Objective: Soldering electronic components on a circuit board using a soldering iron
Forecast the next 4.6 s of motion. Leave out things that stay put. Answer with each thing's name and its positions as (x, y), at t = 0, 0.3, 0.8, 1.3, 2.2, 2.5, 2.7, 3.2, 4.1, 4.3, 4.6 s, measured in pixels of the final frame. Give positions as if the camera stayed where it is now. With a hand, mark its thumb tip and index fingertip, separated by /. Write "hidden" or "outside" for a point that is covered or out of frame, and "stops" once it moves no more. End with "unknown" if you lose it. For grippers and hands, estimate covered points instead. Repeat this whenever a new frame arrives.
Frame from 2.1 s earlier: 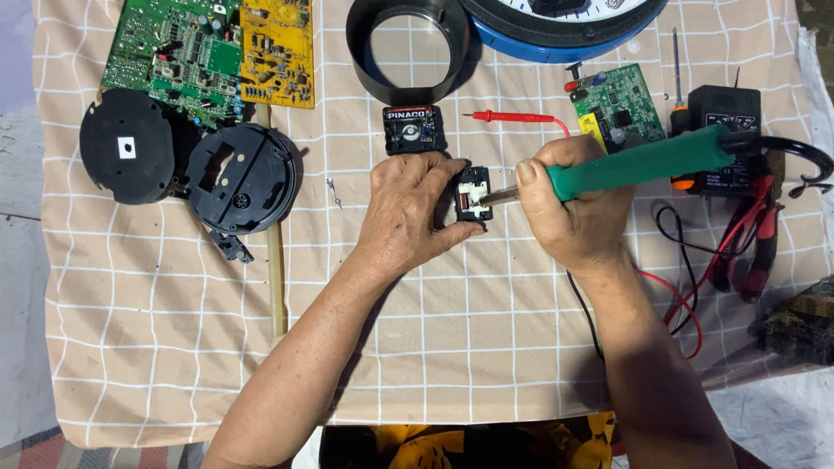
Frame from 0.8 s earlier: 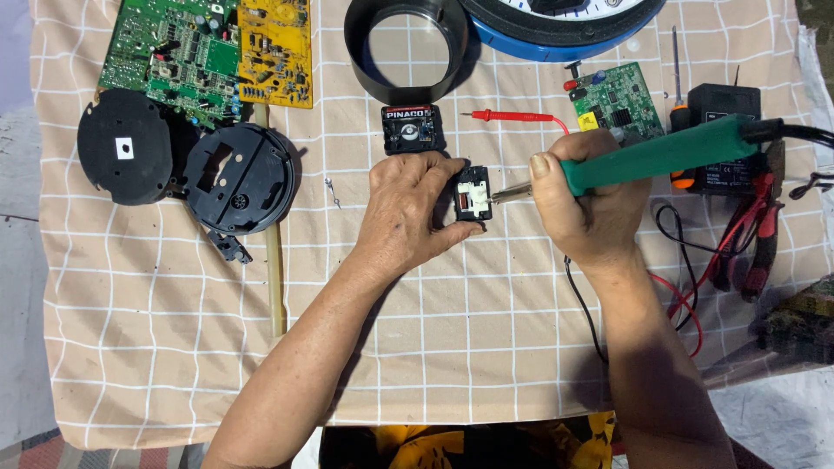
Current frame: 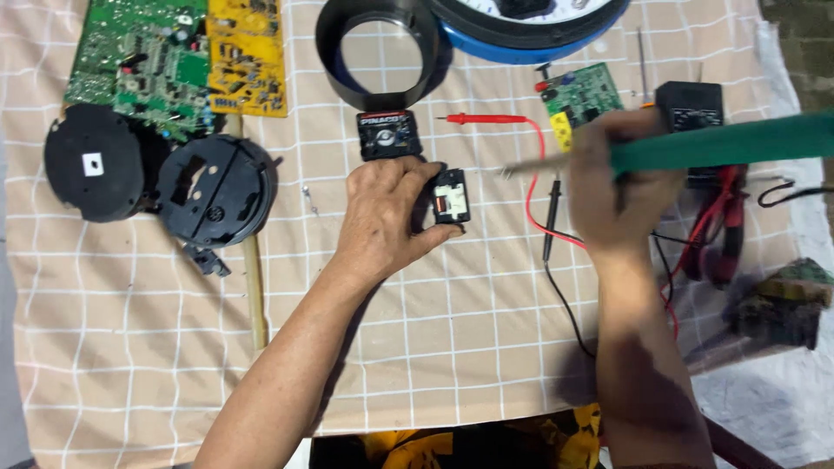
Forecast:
green-handled soldering iron: (678, 150) (769, 113) (683, 107) (686, 104) (624, 121) (617, 121) (613, 121) (606, 123) (611, 119) (609, 119) (622, 117)
right hand: (592, 126)/(592, 127) (709, 71)/(703, 98) (634, 76)/(637, 91) (637, 72)/(641, 95) (565, 110)/(562, 132) (553, 115)/(549, 134) (547, 117)/(546, 137) (541, 118)/(545, 140) (547, 114)/(547, 138) (543, 118)/(543, 140) (558, 113)/(554, 138)

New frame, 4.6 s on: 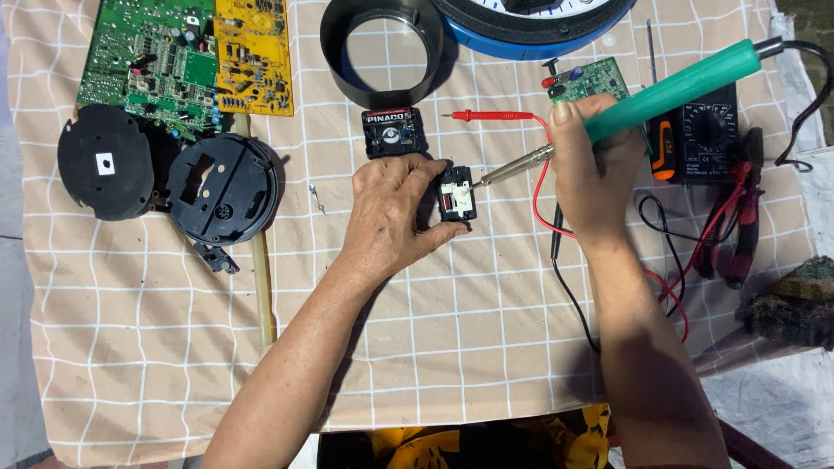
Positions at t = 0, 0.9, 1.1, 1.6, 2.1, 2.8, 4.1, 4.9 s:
green-handled soldering iron: (629, 112) (620, 113) (619, 112) (755, 100) (753, 91) (741, 90) stops
right hand: (564, 108)/(560, 134) (553, 109)/(551, 133) (555, 110)/(551, 136) (703, 65)/(689, 108) (699, 61)/(693, 89) (686, 61)/(684, 94) stops

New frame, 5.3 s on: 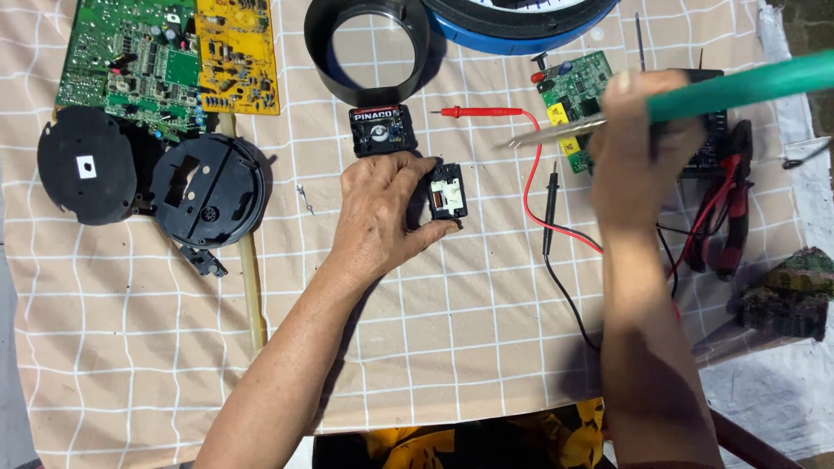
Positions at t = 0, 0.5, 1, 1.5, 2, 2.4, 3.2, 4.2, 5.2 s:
green-handled soldering iron: (697, 98) (614, 105) (626, 104) (753, 87) (730, 85) (727, 85) (648, 128) (584, 147) (586, 147)
black clock mechanism with white insert and copper coil: (447, 191) (447, 192) (447, 192) (451, 200) (451, 200) (451, 200) (464, 211) stops
black clock mechanism with Pinaco battery: (382, 130) (382, 130) (382, 130) (382, 130) (382, 131) (377, 134) (422, 172) stops
left hand: (455, 229)/(435, 162) (454, 229)/(434, 161) (451, 228)/(435, 161) (464, 239)/(434, 164) (402, 187)/(380, 134) (417, 178)/(387, 135) (434, 210)/(408, 139) (428, 211)/(411, 128) (427, 210)/(412, 131)
right hand: (622, 80)/(623, 107) (548, 100)/(556, 136) (551, 101)/(551, 123) (699, 50)/(693, 82) (676, 56)/(669, 86) (672, 56)/(668, 85) (572, 110)/(575, 127) (501, 134)/(510, 149) (498, 135)/(510, 144)

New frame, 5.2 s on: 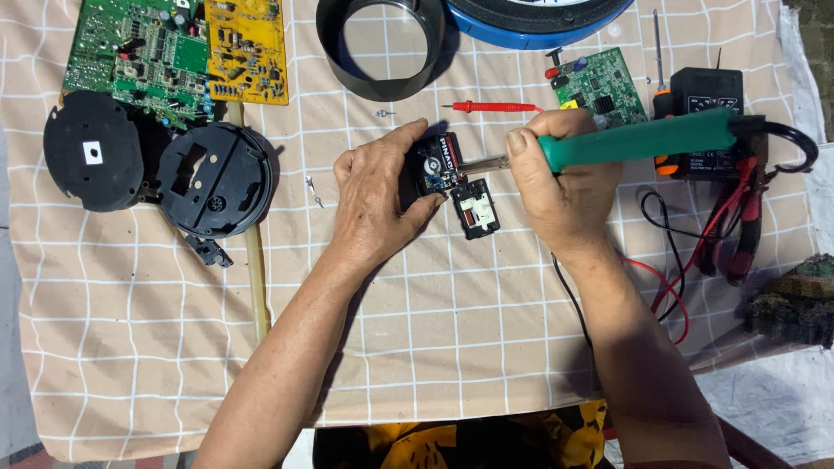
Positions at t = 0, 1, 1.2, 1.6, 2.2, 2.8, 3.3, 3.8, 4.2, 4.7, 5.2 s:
green-handled soldering iron: (602, 145) (590, 146) (590, 147) (593, 148) (778, 102) (728, 88) (727, 94) (625, 133) (605, 138) (601, 138) (598, 138)
right hand: (512, 130)/(523, 139) (506, 130)/(517, 140) (506, 129)/(517, 138) (510, 128)/(522, 135) (715, 63)/(707, 97) (674, 54)/(674, 79) (669, 56)/(669, 78) (539, 122)/(545, 135) (522, 129)/(532, 144) stops

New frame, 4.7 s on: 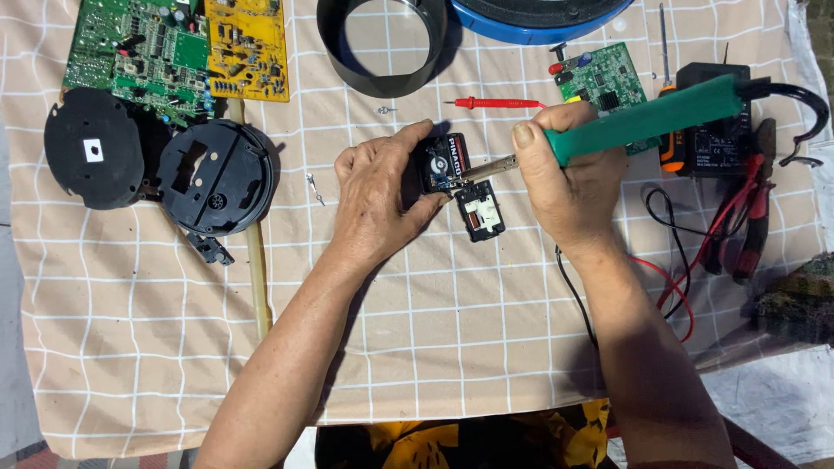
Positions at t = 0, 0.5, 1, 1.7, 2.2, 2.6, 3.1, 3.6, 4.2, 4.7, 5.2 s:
green-handled soldering iron: (605, 133) (601, 133) (602, 134) (603, 134) (795, 85) (732, 84) (748, 95) (624, 132) (608, 136) stops
right hand: (522, 122)/(534, 139) (519, 123)/(531, 138) (516, 125)/(529, 142) (519, 124)/(531, 137) (741, 42)/(729, 81) (678, 48)/(676, 75) (699, 53)/(693, 77) (535, 124)/(548, 141) (526, 124)/(535, 137) stops

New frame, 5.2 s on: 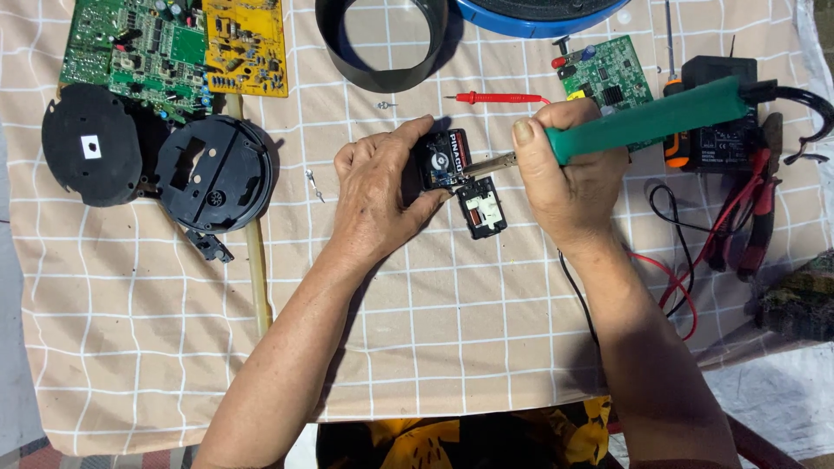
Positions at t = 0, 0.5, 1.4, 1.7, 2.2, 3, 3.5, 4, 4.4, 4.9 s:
green-handled soldering iron: (607, 132) (605, 132) (778, 100) (785, 80) (726, 81) (635, 124) (607, 132) stops
right hand: (526, 117)/(537, 133) (522, 119)/(534, 135) (711, 57)/(701, 88) (727, 37)/(714, 68) (673, 46)/(674, 62) (542, 116)/(549, 130) (523, 120)/(532, 139) (526, 120)/(536, 136) (524, 120)/(534, 135) (517, 125)/(531, 140)

